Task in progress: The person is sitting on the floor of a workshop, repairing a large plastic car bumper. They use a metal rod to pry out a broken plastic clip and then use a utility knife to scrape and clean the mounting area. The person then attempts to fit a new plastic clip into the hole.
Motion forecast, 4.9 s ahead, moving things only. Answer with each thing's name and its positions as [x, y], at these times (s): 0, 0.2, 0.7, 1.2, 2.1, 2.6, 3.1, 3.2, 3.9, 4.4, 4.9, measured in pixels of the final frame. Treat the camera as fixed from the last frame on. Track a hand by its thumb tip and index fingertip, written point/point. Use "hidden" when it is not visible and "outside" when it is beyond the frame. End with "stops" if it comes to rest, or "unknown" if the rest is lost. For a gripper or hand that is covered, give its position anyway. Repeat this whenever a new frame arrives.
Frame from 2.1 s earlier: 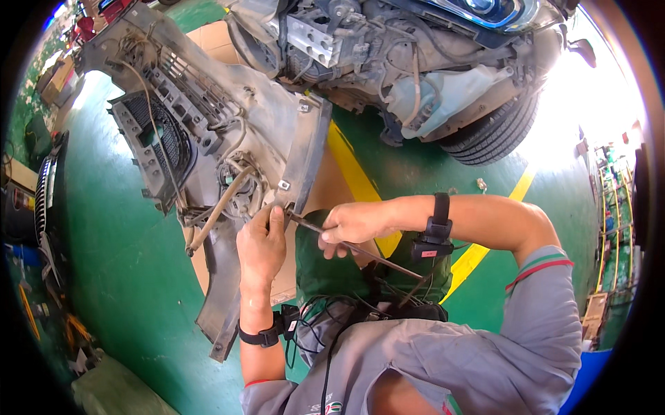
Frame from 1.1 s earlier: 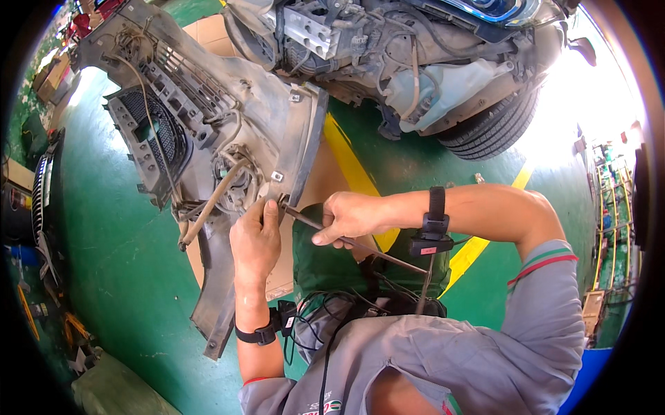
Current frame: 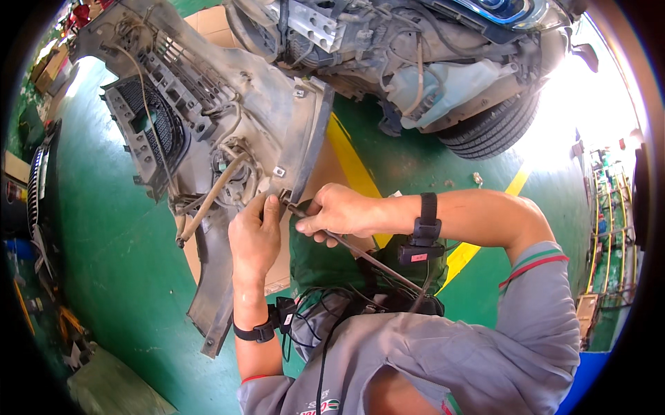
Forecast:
large plastic car bumper: [209, 130] [210, 131] [211, 131] [210, 121] [220, 89] [222, 80] [226, 78] [226, 79] [232, 77] [237, 75] [244, 75]
metal T-handle socket wrench: [355, 249] [354, 245] [356, 245] [321, 206] [307, 216] [297, 223] [290, 221] [289, 224] [293, 222] [285, 219] [281, 216]
left hand: [275, 196]/[276, 201] [276, 196]/[276, 200] [277, 198]/[276, 206] [275, 198]/[276, 206] [270, 203]/[267, 203] [263, 204]/[262, 215] [261, 209]/[259, 216] [263, 208]/[261, 216] [264, 208]/[261, 214] [271, 208]/[268, 212] [269, 206]/[263, 206]
right hand: [301, 220]/[310, 230] [297, 222]/[305, 230] [300, 217]/[309, 230] [294, 211]/[300, 220] [289, 212]/[289, 212] [282, 215]/[284, 214] [276, 216]/[280, 216] [277, 216]/[282, 217] [278, 215]/[281, 210] [274, 214]/[276, 207] [270, 212]/[272, 205]

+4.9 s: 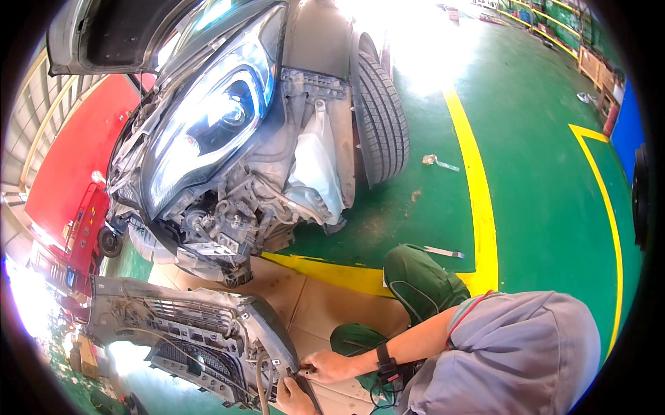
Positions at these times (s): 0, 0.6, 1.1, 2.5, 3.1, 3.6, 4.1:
large plastic car bumper: [208, 332] [208, 333] [216, 356] [217, 348] [227, 335] [225, 329] [225, 329]
metal T-handle socket wrench: [311, 369] [310, 367] [321, 376] [317, 362] [310, 371] [327, 284] [411, 213]
left hand: [290, 376]/[292, 375] [291, 377]/[294, 377] [291, 375]/[296, 376] [279, 389]/[278, 379] [269, 394]/[270, 384] [269, 397]/[269, 386] [273, 395]/[275, 385]
right hand: [300, 374]/[301, 367] [301, 373]/[303, 367] [308, 371]/[310, 365] [308, 368]/[315, 360] [307, 375]/[307, 365] [291, 251]/[285, 257] [407, 220]/[408, 222]

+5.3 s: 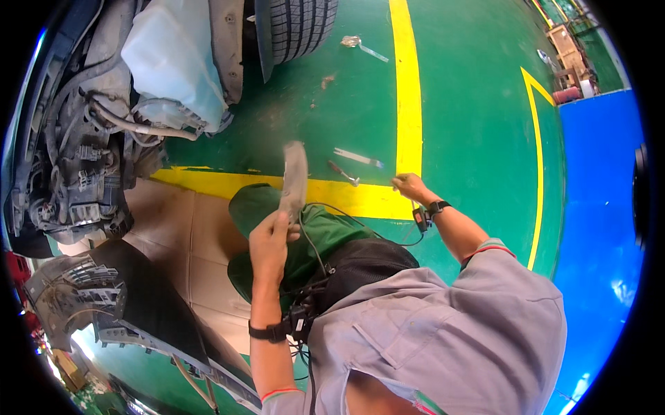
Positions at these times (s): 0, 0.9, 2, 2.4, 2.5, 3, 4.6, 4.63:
large plastic car bumper: [135, 316] [135, 316] [115, 305] [116, 307] [115, 304] [112, 307] [172, 312] [174, 313]
metal T-handle socket wrench: [412, 201] [413, 201] [405, 174] [405, 174] [405, 174] [405, 174] hidden hidden
long gray plastic light strip: [294, 184] [328, 128] [372, 129] [369, 131] [379, 127] [380, 132] [354, 140] [354, 140]
left hand: [285, 207]/[292, 206] [293, 177]/[303, 171] [186, 341]/[173, 331] [201, 357]/[189, 365] [204, 354]/[193, 366] [212, 370]/[199, 375] [244, 354]/[238, 356] [246, 355]/[239, 356]
right hand: [396, 182]/[396, 184] [396, 175]/[395, 177] [381, 128]/[384, 137] [377, 132]/[380, 139] [380, 130]/[383, 137] [380, 136]/[382, 143] [385, 155]/[382, 150] [387, 155]/[383, 149]

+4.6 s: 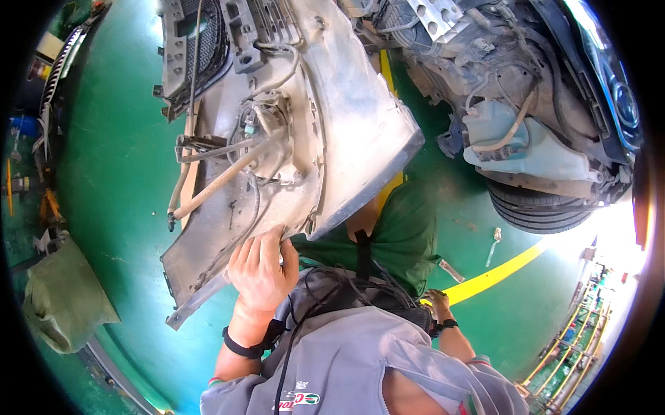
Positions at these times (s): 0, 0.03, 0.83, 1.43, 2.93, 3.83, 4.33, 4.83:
large plastic car bumper: [281, 104] [279, 107] [284, 116] [287, 115] [297, 109] [276, 119] [280, 127] [292, 125]
right hand: [427, 291]/[427, 287] [427, 292]/[427, 287] [419, 295]/[421, 289] [427, 288]/[427, 290] [437, 282]/[436, 283] [333, 213]/[329, 204] [337, 231]/[330, 223] [330, 234]/[325, 226]

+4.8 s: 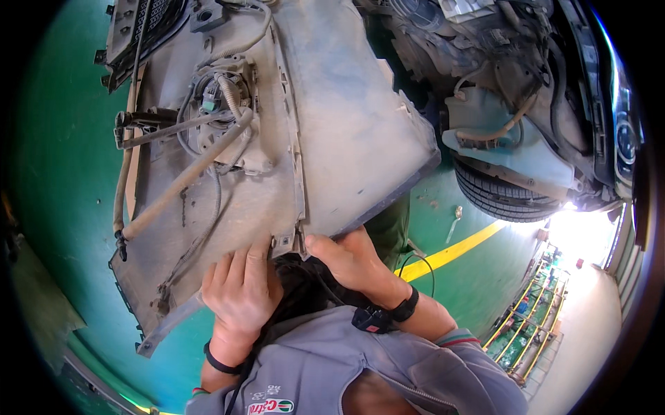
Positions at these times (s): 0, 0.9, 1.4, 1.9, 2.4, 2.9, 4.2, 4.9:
large plastic car bumper: [265, 99] [268, 101] [269, 100] [270, 93] [254, 57] [259, 60] [318, 27] outside
left hand: [257, 258]/[262, 236] [260, 245]/[266, 236] [258, 247]/[265, 235] [268, 270]/[260, 244] [266, 150]/[259, 140] [283, 142]/[280, 146] [259, 103]/[256, 99] [261, 88]/[259, 81]
right hand: [311, 237]/[302, 224] [299, 234]/[292, 247] [302, 241]/[302, 249] [295, 239]/[290, 240] [285, 236]/[280, 239] [288, 238]/[284, 237] [247, 240]/[243, 234] [422, 240]/[417, 242]

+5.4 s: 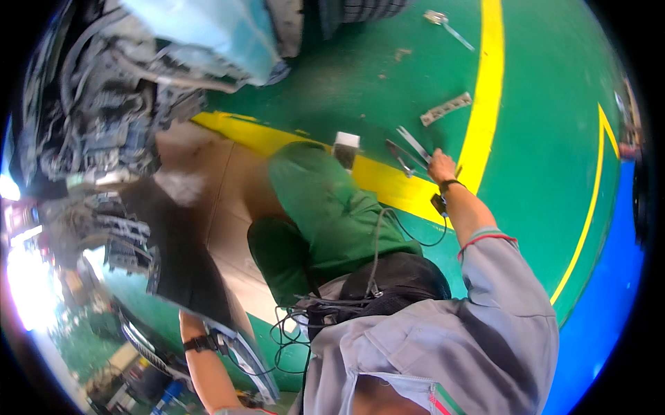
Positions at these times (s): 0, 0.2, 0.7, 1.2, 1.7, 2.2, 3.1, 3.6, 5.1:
large plastic car bumper: [146, 249] [154, 246] [147, 260] [182, 252] [204, 257] [206, 257] [205, 259] [209, 256] [212, 255]
flat forked metal pry tool: [416, 145] [430, 142] [323, 132] [119, 252] [174, 270] [171, 270] [163, 275] [180, 271] hidden
left hand: [198, 261]/[198, 251] [203, 258]/[203, 247] [209, 276]/[214, 267] [225, 277]/[224, 263] [220, 273]/[224, 266] [225, 275]/[222, 266] [223, 276]/[220, 267] [227, 274]/[224, 266] [232, 271]/[229, 265]
right hand: [437, 165]/[439, 161] [442, 164]/[444, 161] [337, 143]/[335, 133] [115, 233]/[111, 222] [178, 246]/[168, 243] [177, 253]/[168, 247] [165, 259]/[163, 256] [181, 252]/[182, 248] [194, 255]/[199, 249]

